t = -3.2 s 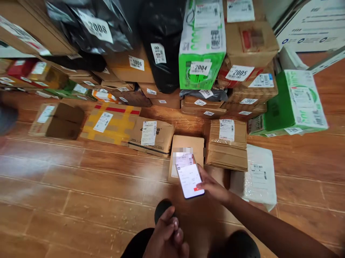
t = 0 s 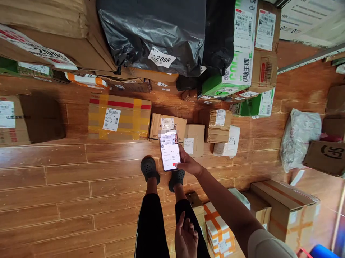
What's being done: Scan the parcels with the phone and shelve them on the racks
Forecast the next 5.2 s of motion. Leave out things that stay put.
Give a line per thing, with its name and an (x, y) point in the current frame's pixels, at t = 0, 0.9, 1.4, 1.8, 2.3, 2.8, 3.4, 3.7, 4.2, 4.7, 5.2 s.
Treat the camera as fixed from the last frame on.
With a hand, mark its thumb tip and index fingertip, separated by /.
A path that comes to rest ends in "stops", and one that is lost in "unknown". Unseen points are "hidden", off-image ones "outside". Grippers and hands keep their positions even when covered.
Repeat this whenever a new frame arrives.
smartphone: (170, 150) (131, 183) (92, 152) (87, 143) (81, 132) (75, 131) (45, 147) (22, 177) outside hidden hidden
left hand: (182, 219)/(183, 213) (139, 233)/(141, 222) (99, 217)/(103, 209) (91, 216)/(98, 210) (90, 216)/(97, 209) (90, 215)/(97, 209) (91, 215)/(98, 209) (86, 216)/(93, 211) (63, 232)/(69, 230) outside/(56, 248) unknown
right hand: (175, 167)/(172, 144) (132, 195)/(134, 171) (93, 150)/(99, 146) unknown

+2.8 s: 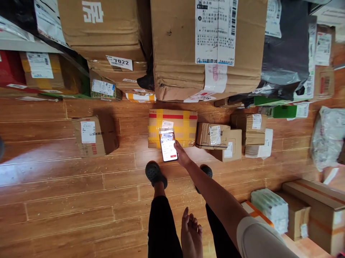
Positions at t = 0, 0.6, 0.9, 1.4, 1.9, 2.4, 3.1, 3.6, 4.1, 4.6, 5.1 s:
smartphone: (168, 145) (168, 160) (166, 183) (180, 204) outside hidden hidden hidden hidden hidden hidden
left hand: (187, 213)/(187, 208) (189, 213)/(188, 209) (188, 214)/(187, 210) (175, 226)/(173, 226) (178, 250)/(176, 239) unknown
right hand: (173, 144)/(169, 140) (171, 175)/(169, 153) (171, 201)/(166, 175) (178, 232)/(182, 192) unknown

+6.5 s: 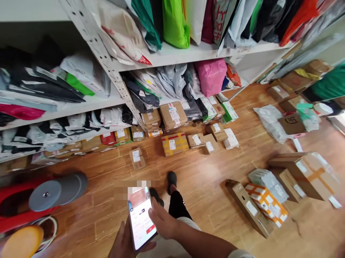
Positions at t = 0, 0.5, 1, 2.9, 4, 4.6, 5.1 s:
smartphone: (142, 219) (165, 176) (166, 182) (167, 177) stops
right hand: (149, 209)/(142, 203) (176, 170)/(169, 175) (180, 180)/(174, 181) unknown

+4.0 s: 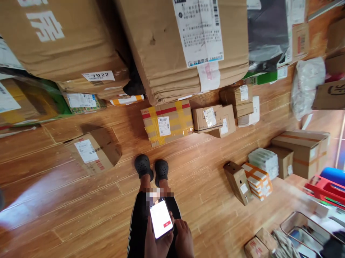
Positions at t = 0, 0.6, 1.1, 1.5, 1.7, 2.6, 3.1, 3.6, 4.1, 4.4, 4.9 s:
left hand: (156, 217)/(164, 208) (153, 211)/(162, 203) (153, 210)/(159, 202) (153, 210)/(162, 204) (150, 221)/(161, 213) unknown
right hand: (180, 232)/(173, 224) (176, 229)/(170, 221) (174, 229)/(169, 222) (177, 230)/(169, 221) (178, 222)/(175, 215) unknown

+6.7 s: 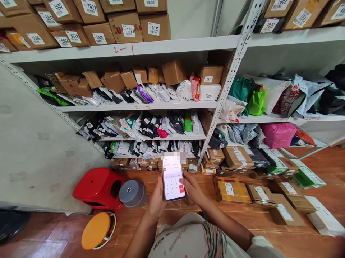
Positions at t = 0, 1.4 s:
left hand: (163, 175)/(168, 169) (169, 199)/(164, 171)

